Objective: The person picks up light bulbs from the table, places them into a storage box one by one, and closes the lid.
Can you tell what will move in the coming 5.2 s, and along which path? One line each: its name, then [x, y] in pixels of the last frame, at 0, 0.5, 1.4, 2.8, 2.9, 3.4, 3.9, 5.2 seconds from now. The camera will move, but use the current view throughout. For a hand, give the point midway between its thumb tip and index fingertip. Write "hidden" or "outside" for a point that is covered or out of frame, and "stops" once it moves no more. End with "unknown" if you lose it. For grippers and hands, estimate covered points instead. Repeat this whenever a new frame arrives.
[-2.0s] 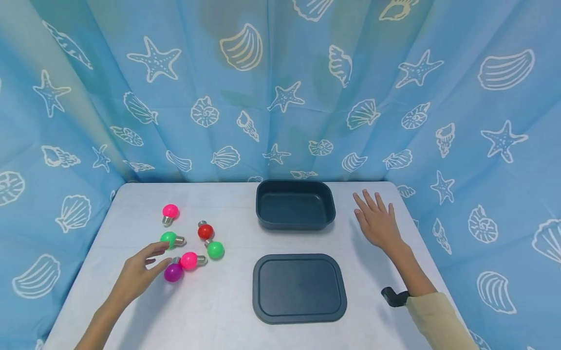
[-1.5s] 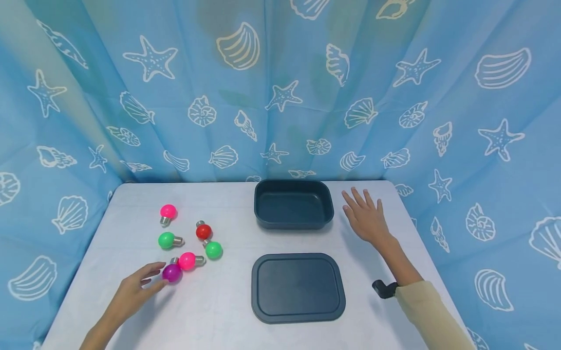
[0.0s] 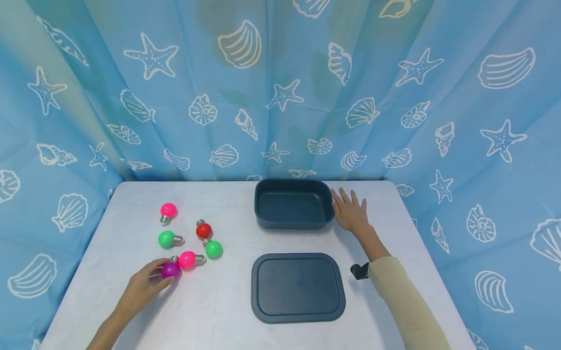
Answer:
purple light bulb: [172, 270] [170, 269] [188, 249] [269, 214] [271, 211] [285, 208] [298, 205] [308, 203]
left hand: [182, 266] [180, 266] [197, 247] [273, 213] [275, 210] [288, 206] [302, 205] [311, 202]

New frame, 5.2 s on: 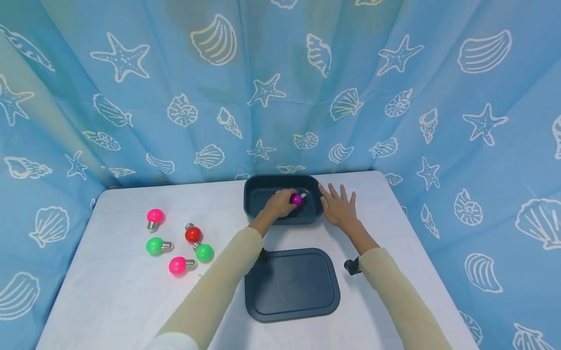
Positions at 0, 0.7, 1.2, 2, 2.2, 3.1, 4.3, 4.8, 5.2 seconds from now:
pink light bulb: [180, 265] [180, 265] [180, 265] [180, 265] [180, 265] [180, 265] [180, 252] [214, 234] [238, 218]
left hand: [300, 198] [303, 200] [304, 194] [252, 198] [229, 206] [187, 257] [189, 248] [220, 231] [244, 217]

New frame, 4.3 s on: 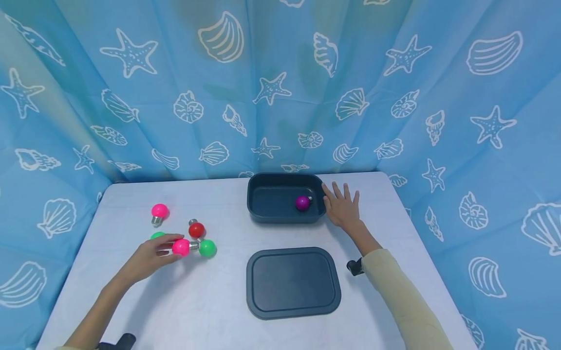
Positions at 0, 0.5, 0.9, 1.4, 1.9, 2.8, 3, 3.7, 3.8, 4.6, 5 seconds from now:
pink light bulb: [183, 247] [217, 230] [241, 216] [269, 201] [285, 195] [289, 190] [289, 191] stops
left hand: [192, 244] [224, 228] [247, 214] [274, 200] [290, 193] [292, 188] [293, 189] [296, 193] [296, 193] [293, 187] [273, 191]

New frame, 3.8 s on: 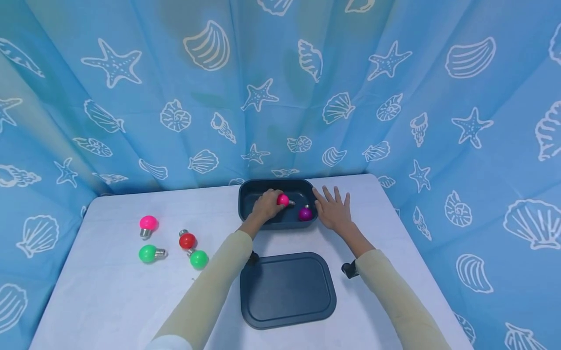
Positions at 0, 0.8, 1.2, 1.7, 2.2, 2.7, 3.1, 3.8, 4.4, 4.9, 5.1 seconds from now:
green light bulb: [198, 259] [198, 259] [198, 259] [198, 259] [198, 259] [199, 260] [203, 264] [209, 256] [233, 230] [262, 214] [270, 208]
left hand: [287, 198] [283, 192] [264, 196] [214, 227] [203, 249] [206, 255] [210, 260] [219, 253] [243, 227] [270, 212] [278, 207]

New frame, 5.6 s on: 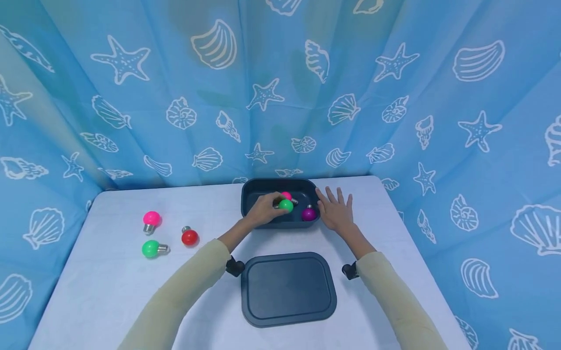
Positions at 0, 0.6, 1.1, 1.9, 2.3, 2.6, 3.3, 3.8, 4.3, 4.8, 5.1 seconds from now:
green light bulb: [285, 206] [293, 211] [294, 211] [292, 217] stops
green light bulb: [153, 249] [153, 249] [153, 249] [153, 249] [153, 249] [153, 249] [153, 249] [153, 249] [155, 249] [152, 242] [165, 230]
left hand: [292, 204] [300, 207] [300, 208] [293, 198] [270, 202] [229, 207] [166, 238] [164, 242] [165, 245] [163, 239] [175, 227]

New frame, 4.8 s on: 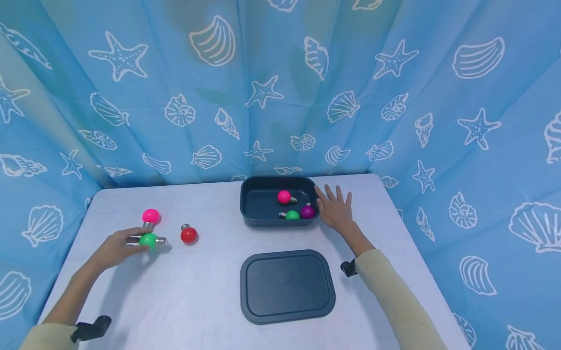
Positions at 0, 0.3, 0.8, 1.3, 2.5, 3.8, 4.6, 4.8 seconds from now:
green light bulb: [151, 240] [164, 228] [205, 216] [242, 205] [274, 202] [280, 205] stops
left hand: [162, 237] [174, 225] [213, 213] [248, 201] [279, 199] [286, 202] [278, 200] [265, 198]

